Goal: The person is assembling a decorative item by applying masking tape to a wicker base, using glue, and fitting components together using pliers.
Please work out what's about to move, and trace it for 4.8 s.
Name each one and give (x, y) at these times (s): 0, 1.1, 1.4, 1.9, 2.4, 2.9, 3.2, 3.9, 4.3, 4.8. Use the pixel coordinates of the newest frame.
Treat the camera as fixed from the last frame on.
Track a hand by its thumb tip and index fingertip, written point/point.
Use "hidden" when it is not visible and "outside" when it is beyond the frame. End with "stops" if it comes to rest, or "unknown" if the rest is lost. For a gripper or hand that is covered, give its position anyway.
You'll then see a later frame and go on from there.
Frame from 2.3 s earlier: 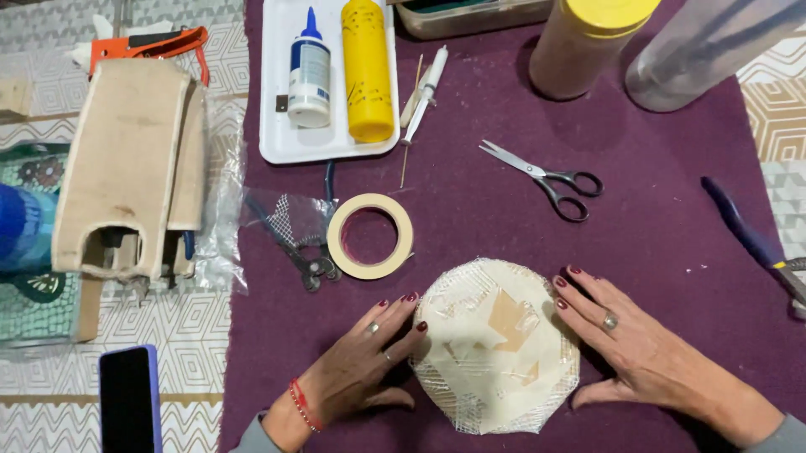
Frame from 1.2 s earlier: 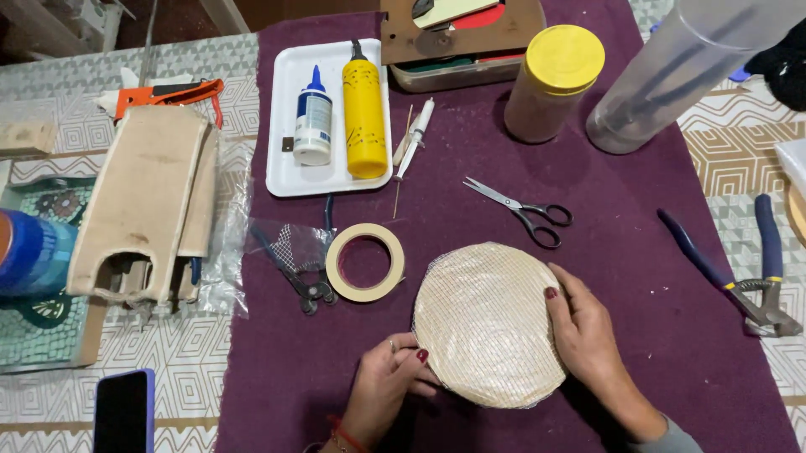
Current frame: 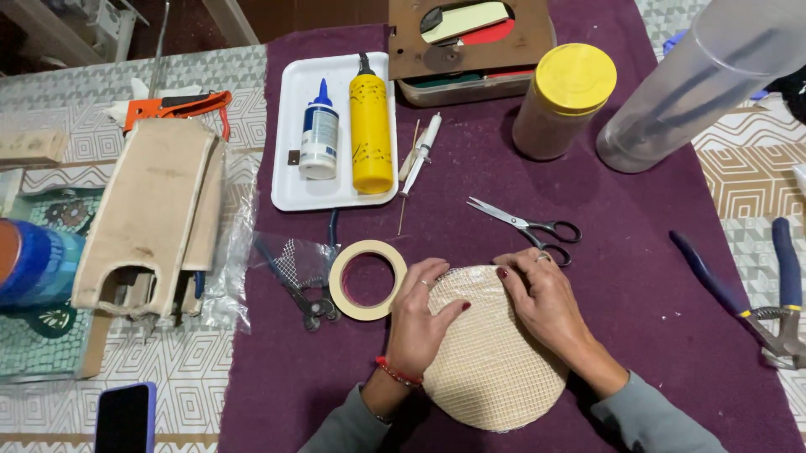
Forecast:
round mesh-covered base: (494, 347) (492, 351) (491, 349) (491, 349) (491, 349) (498, 343) (493, 353) (493, 309) stops
left hand: (467, 303)/(448, 268) (453, 272)/(440, 240) (469, 329)/(471, 287) (503, 375)/(481, 303) (495, 360)/(481, 286) (424, 357)/(421, 309) (434, 367)/(416, 325) (461, 365)/(467, 351) (491, 385)/(486, 369) (493, 375)/(489, 372)
right hand: (503, 274)/(498, 263) (495, 267)/(517, 237) (503, 360)/(490, 309) (495, 370)/(487, 307) (492, 370)/(486, 309) (587, 337)/(581, 304) (551, 340)/(562, 307) (589, 325)/(565, 296) (524, 397)/(517, 370) (509, 386)/(506, 371)

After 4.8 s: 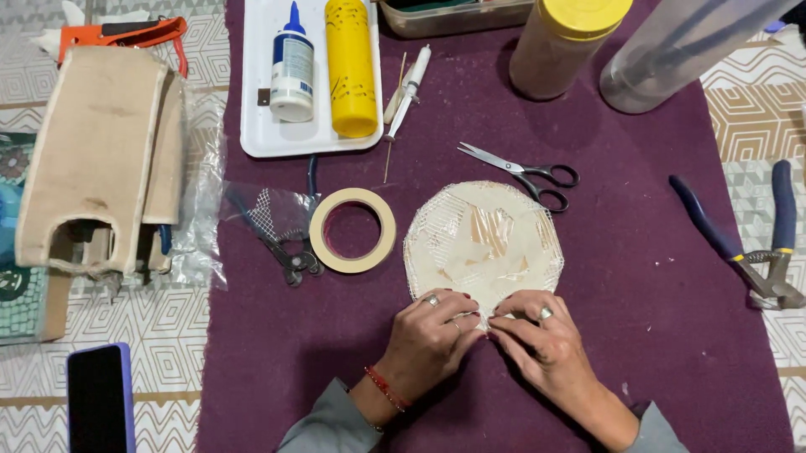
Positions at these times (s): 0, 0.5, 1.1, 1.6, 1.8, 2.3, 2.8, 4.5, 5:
masking tape roll: (353, 230) (353, 230) (353, 230) (353, 230) (353, 230) (353, 230) (415, 295) (365, 336) (374, 382)
left hand: (479, 328)/(475, 325) (471, 335)/(464, 324) (474, 316)/(469, 324) (467, 305)/(466, 311) (465, 310)/(466, 319) (387, 271)/(398, 244) (433, 339)/(423, 319) (420, 345)/(427, 339) (428, 382)/(429, 366)
right hand: (494, 338)/(492, 324) (489, 323)/(496, 320) (490, 329)/(492, 320) (493, 383)/(488, 356) (491, 380)/(477, 346) (476, 340)/(464, 324) (451, 327)/(460, 266) unknown

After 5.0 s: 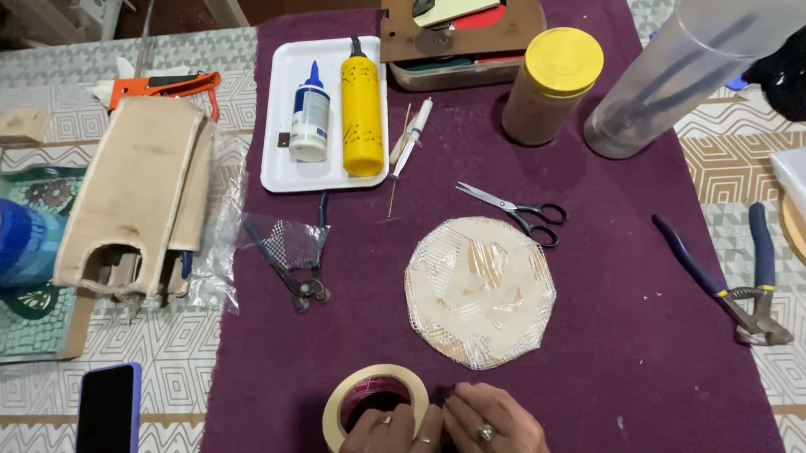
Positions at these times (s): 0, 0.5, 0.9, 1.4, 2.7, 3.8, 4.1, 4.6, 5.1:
masking tape roll: (375, 410) (338, 310) stops
torn strip of masking tape: hidden (599, 327) (534, 314) (503, 312) (478, 333) (475, 340) (473, 341) (473, 338) (474, 334)
left hand: (427, 411)/(427, 396) (377, 335)/(380, 308) (480, 366)/(476, 355) (474, 357)/(472, 356) (462, 352)/(478, 290) (459, 348)/(479, 302) (458, 345)/(478, 303) (458, 343)/(479, 303) (467, 340)/(476, 298)
right hand: (447, 410)/(445, 412) (530, 385)/(613, 329) (503, 373)/(550, 313) (494, 366)/(517, 299) (495, 363)/(487, 331) (485, 362)/(493, 346) (481, 360)/(491, 341) (476, 363)/(492, 342) (468, 362)/(489, 339)

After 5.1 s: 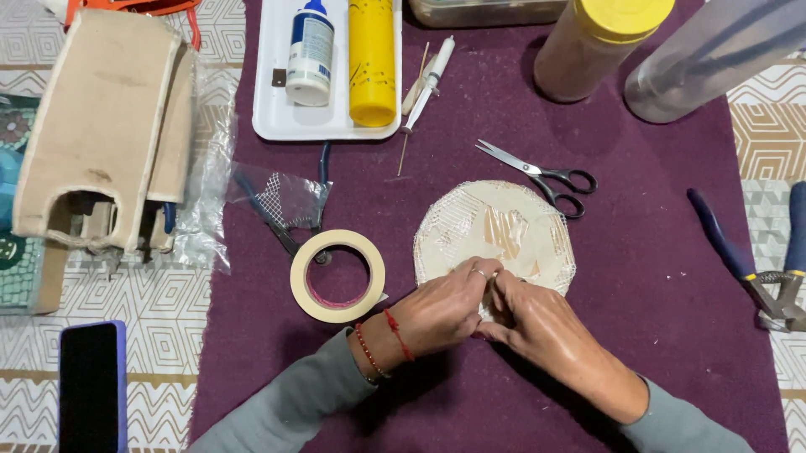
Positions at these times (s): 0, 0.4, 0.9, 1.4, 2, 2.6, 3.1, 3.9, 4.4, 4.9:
round mesh-covered base: (495, 259) (494, 260) (492, 263) (493, 261) (491, 262) (493, 263) (499, 254) (497, 263) (497, 266) (524, 262)
left hand: (479, 310)/(493, 265) (504, 328)/(499, 258) (494, 338)/(507, 250) (486, 319)/(509, 248) (483, 313)/(499, 254) (478, 313)/(501, 238) (505, 352)/(524, 315) (502, 413)/(512, 314) (427, 272)/(414, 218) (404, 276)/(400, 212)
right hand: (478, 332)/(502, 310) (479, 335)/(501, 298) (489, 327)/(506, 291) (485, 334)/(509, 289) (505, 320)/(514, 292) (508, 338)/(506, 287) (627, 242)/(607, 219) (514, 276)/(517, 220) (598, 270)/(586, 240) (600, 314)/(594, 284)

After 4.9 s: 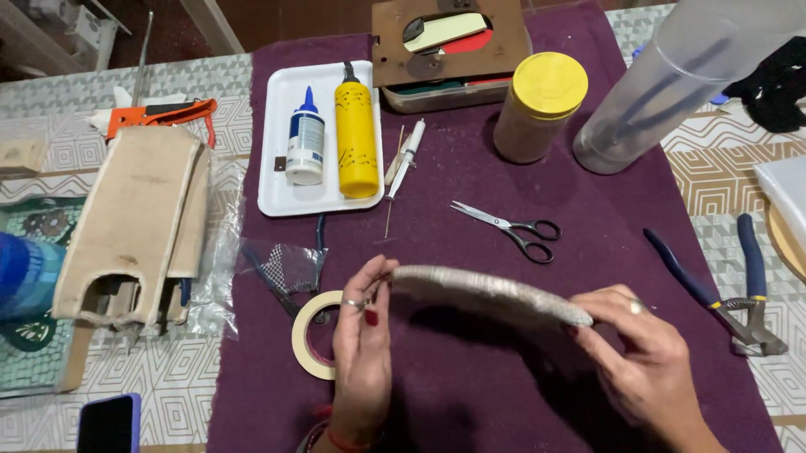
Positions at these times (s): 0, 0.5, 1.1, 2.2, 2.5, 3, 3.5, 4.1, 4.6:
round mesh-covered base: (489, 297) (470, 324) stops
left hand: (385, 317)/(382, 263) (419, 373)/(423, 337) (467, 328)/(460, 283) (479, 392)/(461, 290) (481, 394)/(437, 279) (478, 399)/(439, 280) (477, 396)/(433, 280) (475, 399)/(433, 279) (464, 408)/(415, 298)
right hand: (572, 341)/(562, 313) (549, 343)/(540, 343) (473, 333)/(474, 281) (488, 369)/(489, 282) (457, 333)/(445, 278) (484, 346)/(473, 292) (453, 305)/(452, 254) (520, 315)/(540, 260) (516, 409)/(526, 290)

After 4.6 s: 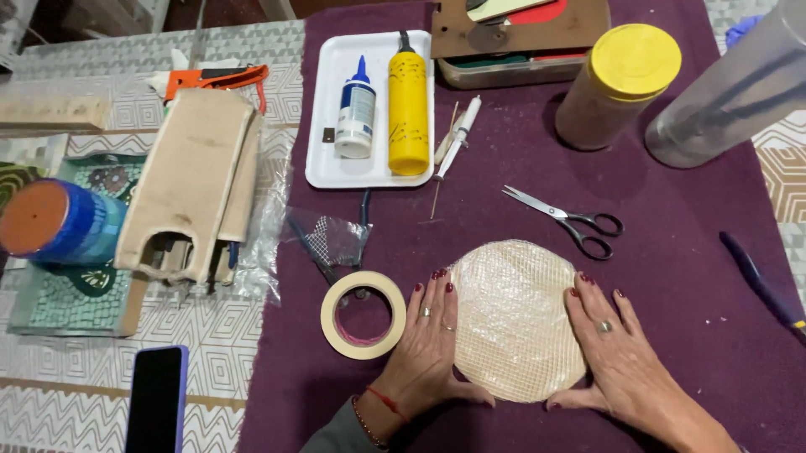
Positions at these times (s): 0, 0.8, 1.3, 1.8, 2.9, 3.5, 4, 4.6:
masking tape roll: (363, 315) (363, 315) (363, 315) (363, 308) (508, 153) stops
left hand: (496, 403)/(454, 287) (519, 400)/(484, 327) (519, 399)/(488, 328) (394, 345)/(385, 319) (538, 352)/(496, 274) (535, 360)/(496, 263) (503, 343)/(497, 267) (512, 394)/(498, 274)
right hand: (547, 409)/(570, 289) (494, 330)/(465, 288) (493, 320)/(462, 286) (487, 323)/(454, 285) (516, 222)/(506, 189) (519, 311)/(522, 258) (501, 307)/(496, 258) (517, 348)/(508, 285)

